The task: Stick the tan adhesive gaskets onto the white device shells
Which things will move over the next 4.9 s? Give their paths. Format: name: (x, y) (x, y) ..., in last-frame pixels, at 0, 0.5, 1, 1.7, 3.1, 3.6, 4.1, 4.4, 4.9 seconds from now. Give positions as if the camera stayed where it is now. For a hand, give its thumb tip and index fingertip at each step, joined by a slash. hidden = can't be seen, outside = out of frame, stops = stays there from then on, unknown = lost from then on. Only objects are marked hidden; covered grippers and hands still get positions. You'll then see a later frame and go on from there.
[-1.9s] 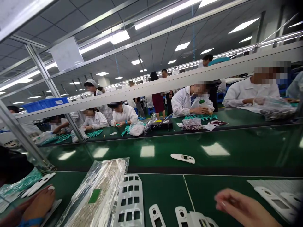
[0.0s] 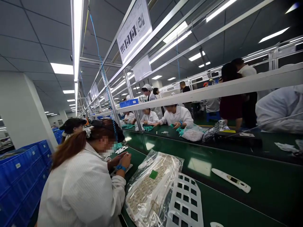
left hand: (131, 153)/(133, 149) (131, 152)/(136, 147) outside outside outside outside outside outside outside

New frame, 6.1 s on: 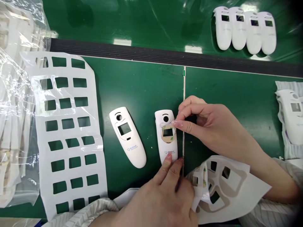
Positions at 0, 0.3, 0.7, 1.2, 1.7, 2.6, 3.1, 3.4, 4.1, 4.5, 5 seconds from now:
sheet of tan adhesive gaskets: (223, 188) (223, 188) (224, 188) (223, 188) (222, 189) (220, 189) (217, 189) (214, 186) outside hidden hidden
white device shell: (128, 137) (128, 137) (128, 137) (128, 137) (128, 137) (128, 137) (128, 137) (128, 137) (128, 137) (146, 124) (171, 107)
tan adhesive gasket: (168, 133) (170, 132) (171, 132) (172, 131) (173, 133) (174, 132) (176, 132) hidden hidden hidden hidden
right hand: (169, 121)/(177, 127) (171, 121)/(177, 127) (171, 121)/(177, 128) (170, 122)/(177, 128) (164, 126)/(175, 128) (162, 125)/(174, 127) (161, 124)/(175, 124) (163, 122)/(171, 111) (253, 15)/(233, 30) (154, 113)/(155, 82) (160, 122)/(156, 101)

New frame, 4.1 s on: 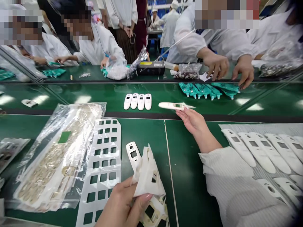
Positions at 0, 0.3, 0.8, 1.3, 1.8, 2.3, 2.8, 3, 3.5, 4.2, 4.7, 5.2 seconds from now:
sheet of tan adhesive gaskets: (151, 192) (142, 207) (114, 212) (154, 170) (161, 167) (165, 166) (167, 170) (166, 169) (163, 168) (160, 168) stops
white device shell: (173, 106) (181, 97) stops
white device shell: (134, 156) (146, 149) (159, 142) (161, 140) (164, 137) (164, 137) (164, 137) hidden hidden hidden hidden hidden
tan adhesive gasket: (177, 105) (175, 103) (173, 97) stops
left hand: (149, 192)/(155, 200) (137, 203)/(138, 214) (106, 204)/(105, 220) (146, 131)/(150, 137) (153, 150)/(158, 151) (160, 161)/(161, 162) (159, 167)/(165, 159) (160, 165)/(166, 160) (159, 162)/(163, 160) (159, 155)/(153, 166) (154, 149)/(151, 162) (157, 154)/(153, 167)
right hand: (179, 107)/(178, 109) (149, 143)/(149, 129) (154, 150)/(152, 138) (166, 155)/(162, 148) (173, 156)/(170, 144) (176, 158)/(177, 143) (179, 156)/(182, 152) (180, 156)/(184, 155) (186, 155)/(180, 151) (179, 155)/(175, 156) (176, 156)/(172, 159) (177, 152)/(174, 156)

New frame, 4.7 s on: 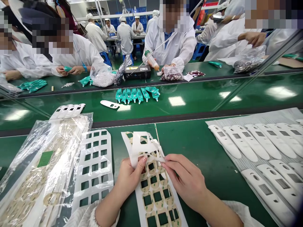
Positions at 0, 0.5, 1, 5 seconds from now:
sheet of tan adhesive gaskets: (152, 182) (154, 180) (152, 181) (134, 153)
tan adhesive gasket: hidden hidden (161, 164) (158, 149)
left hand: (146, 157)/(145, 172) (149, 163)/(147, 177) (147, 157)/(145, 171) (133, 152)/(128, 135)
right hand: (168, 163)/(164, 167) (169, 158)/(166, 163) (164, 167)/(168, 173) (156, 146)/(160, 143)

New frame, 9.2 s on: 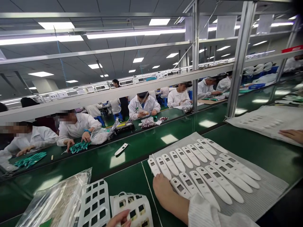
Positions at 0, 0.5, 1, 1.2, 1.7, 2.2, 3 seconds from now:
foam sheet with rows of white shells: (206, 173) (186, 176) (182, 182) (181, 185) stops
white device shell: (181, 189) (153, 195) outside outside stops
right hand: (154, 188)/(156, 182) (126, 203)/(128, 194) (119, 203)/(121, 193) (141, 196)/(144, 190) outside outside (157, 214)/(154, 202)

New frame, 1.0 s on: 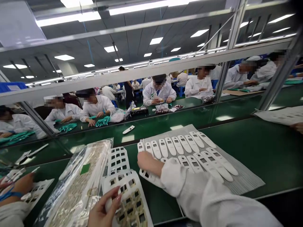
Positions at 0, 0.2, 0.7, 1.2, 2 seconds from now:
sheet of tan adhesive gaskets: hidden (132, 212) (112, 225) (128, 203) (159, 179)
white device shell: (151, 178) (145, 181) stops
right hand: (137, 162)/(138, 156) (156, 160)/(158, 157) (163, 211)/(161, 213) (156, 190)/(156, 189) (171, 169)/(169, 162)

